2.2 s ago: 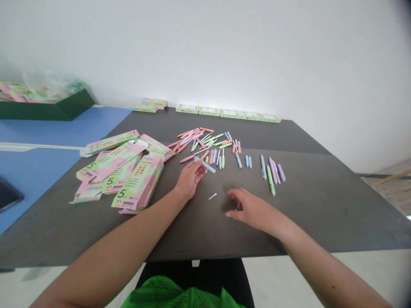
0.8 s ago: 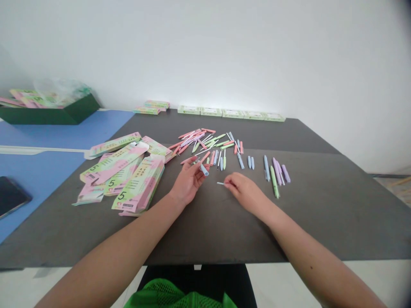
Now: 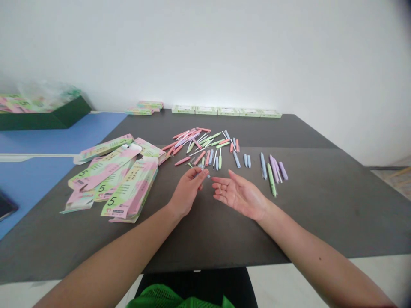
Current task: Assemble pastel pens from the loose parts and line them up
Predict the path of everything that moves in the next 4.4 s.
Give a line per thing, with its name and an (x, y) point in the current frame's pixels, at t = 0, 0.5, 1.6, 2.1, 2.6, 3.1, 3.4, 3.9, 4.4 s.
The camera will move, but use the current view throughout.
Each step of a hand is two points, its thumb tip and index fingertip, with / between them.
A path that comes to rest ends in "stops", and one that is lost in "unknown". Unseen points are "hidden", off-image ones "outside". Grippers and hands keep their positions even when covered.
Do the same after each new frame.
blue pen upper barrel: (202, 169) (208, 171) (214, 177) (211, 183) (207, 181) (211, 182) (213, 182) (212, 183) (198, 176)
small blue pen plunger: (208, 176) (213, 181) (218, 182) (222, 183) (219, 183) (218, 186) (220, 184) stops
left hand: (209, 173)/(207, 177) (214, 177)/(210, 182) (219, 183)/(222, 187) (222, 189)/(222, 187) (220, 186)/(218, 181) (221, 188)/(210, 180) (221, 186)/(214, 179) (220, 188)/(211, 180) (200, 171)/(201, 170)
right hand: (227, 173)/(213, 181) (223, 182)/(221, 170) (229, 173)/(230, 170) (227, 176)/(226, 174) (225, 178)/(224, 175) (222, 183)/(221, 179) (223, 180)/(223, 176) stops

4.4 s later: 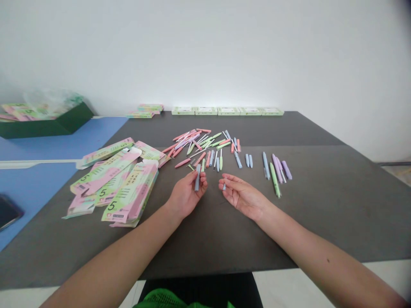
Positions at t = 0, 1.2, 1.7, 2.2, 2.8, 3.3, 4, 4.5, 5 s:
blue pen upper barrel: (198, 178) (201, 180) (196, 177) (202, 182) (202, 181) (205, 183) (206, 181) (209, 183) (209, 184)
small blue pen plunger: (224, 187) (223, 185) (214, 187) hidden hidden hidden hidden hidden hidden
left hand: (200, 173)/(201, 172) (205, 174)/(205, 171) (194, 173)/(191, 168) (200, 177)/(193, 171) (199, 178)/(194, 174) (205, 179)/(202, 176) (203, 177)/(202, 170) (205, 178)/(206, 173) (206, 178)/(206, 174)
right hand: (223, 181)/(224, 175) (221, 186)/(220, 182) (213, 189)/(210, 181) (206, 187)/(206, 180) (204, 188)/(201, 179) (205, 189)/(206, 186) (256, 148)/(254, 148) (246, 142)/(244, 142) (238, 142)/(242, 145)

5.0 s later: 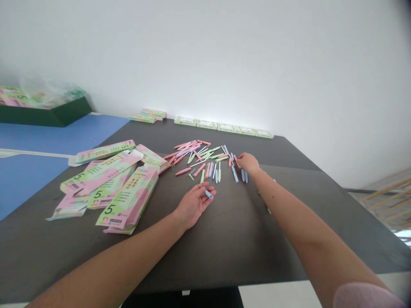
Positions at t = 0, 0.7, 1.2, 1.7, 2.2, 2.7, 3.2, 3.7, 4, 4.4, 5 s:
blue pen upper barrel: (209, 194) (209, 194) (203, 187) (203, 187) (212, 196) (209, 191) (213, 192) (221, 194) (219, 196) (231, 194) (259, 182)
white ink refill: (234, 160) (234, 158) (227, 199) (219, 204) (219, 209) (219, 208) (224, 202) (227, 192) (221, 181) (237, 173) (272, 161)
left hand: (206, 188)/(207, 185) (206, 188)/(207, 184) (199, 183)/(201, 179) (200, 183)/(202, 178) (211, 187)/(212, 184) (212, 187)/(210, 183) (215, 190)/(210, 181) (217, 192)/(221, 194) (219, 194)/(225, 202) (217, 191)/(223, 192) (218, 195)/(218, 197)
right hand: (236, 157)/(238, 160) (233, 161)/(236, 163) (231, 205)/(233, 217) (226, 213)/(229, 224) (215, 202)/(219, 216) (214, 201)/(218, 214) (222, 193)/(223, 208) (218, 199)/(221, 203) (219, 193)/(215, 194) (235, 179)/(227, 182) (269, 166)/(256, 169)

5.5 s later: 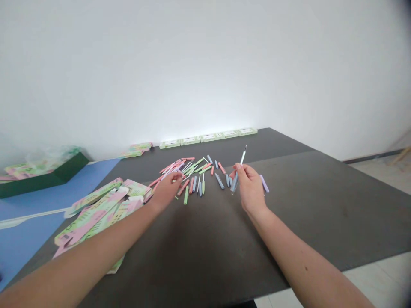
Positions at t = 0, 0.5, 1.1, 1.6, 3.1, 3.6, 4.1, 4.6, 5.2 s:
blue pen upper barrel: (234, 182) (233, 184) (231, 187) (231, 186) (231, 186) (230, 188) (222, 195) (207, 206) (205, 212)
white ink refill: (243, 158) (240, 160) (236, 163) (237, 162) (236, 162) (235, 163) (223, 171) (198, 200) (195, 208)
small metal spring: hidden hidden hidden hidden hidden (153, 222) (162, 210) (173, 193) (179, 198)
left hand: (184, 179)/(184, 177) (155, 153)/(154, 139) (180, 180)/(183, 177) (186, 192)/(192, 192) (186, 160)/(186, 161) (167, 188)/(168, 189) (156, 220)/(155, 224) (172, 198)/(171, 199) (176, 201)/(177, 200)
right hand: (239, 165)/(232, 171) (236, 167)/(230, 173) (233, 170)/(228, 176) (233, 169)/(229, 175) (232, 170)/(228, 180) (231, 172)/(227, 177) (220, 180)/(218, 189) (200, 206)/(205, 214) (196, 214)/(199, 219)

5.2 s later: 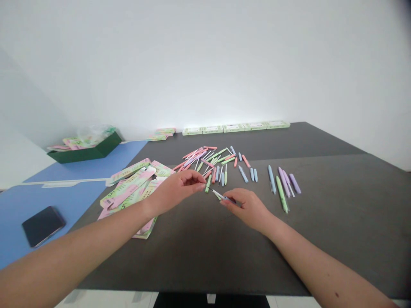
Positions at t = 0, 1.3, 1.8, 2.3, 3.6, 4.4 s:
blue pen upper barrel: (231, 201) (232, 193) (246, 194) (245, 194) (231, 197) (231, 198)
white ink refill: (220, 196) (225, 186) (242, 171) (240, 171) (220, 191) (221, 191)
small metal spring: (207, 184) (220, 179) hidden hidden hidden hidden
blue tapered pen grip: (223, 179) (223, 179) (223, 179) (227, 177) (185, 185) (188, 193)
left hand: (205, 185)/(204, 185) (219, 184)/(223, 174) (224, 179)/(221, 181) (228, 179)/(222, 179) (183, 186)/(183, 186) (186, 191)/(189, 189)
right hand: (222, 202)/(223, 207) (226, 192)/(228, 200) (241, 178)/(239, 186) (240, 179)/(238, 188) (223, 198)/(225, 204) (224, 199)/(224, 203)

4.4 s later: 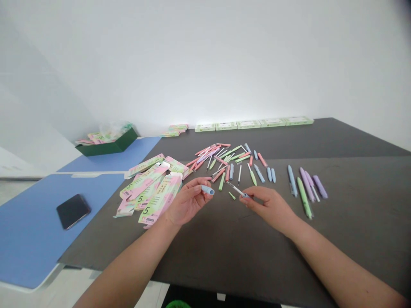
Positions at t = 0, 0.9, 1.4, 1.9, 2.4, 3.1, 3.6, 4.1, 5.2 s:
blue pen upper barrel: (249, 198) (248, 201) (245, 201) (240, 201) (240, 205) (247, 216) (240, 208) (243, 203) (240, 206)
blue tapered pen grip: (207, 190) (213, 185) (218, 190) (226, 196) stops
left hand: (203, 188)/(206, 186) (207, 184)/(207, 181) (215, 190)/(213, 187) (224, 195)/(223, 194) stops
right hand: (241, 198)/(240, 202) (239, 202)/(239, 205) (238, 202)/(240, 203) (234, 203)/(237, 207) (230, 210)/(234, 207) (234, 203)/(232, 216) (233, 206)/(233, 211) (235, 208)/(234, 209) (232, 211)/(236, 212)

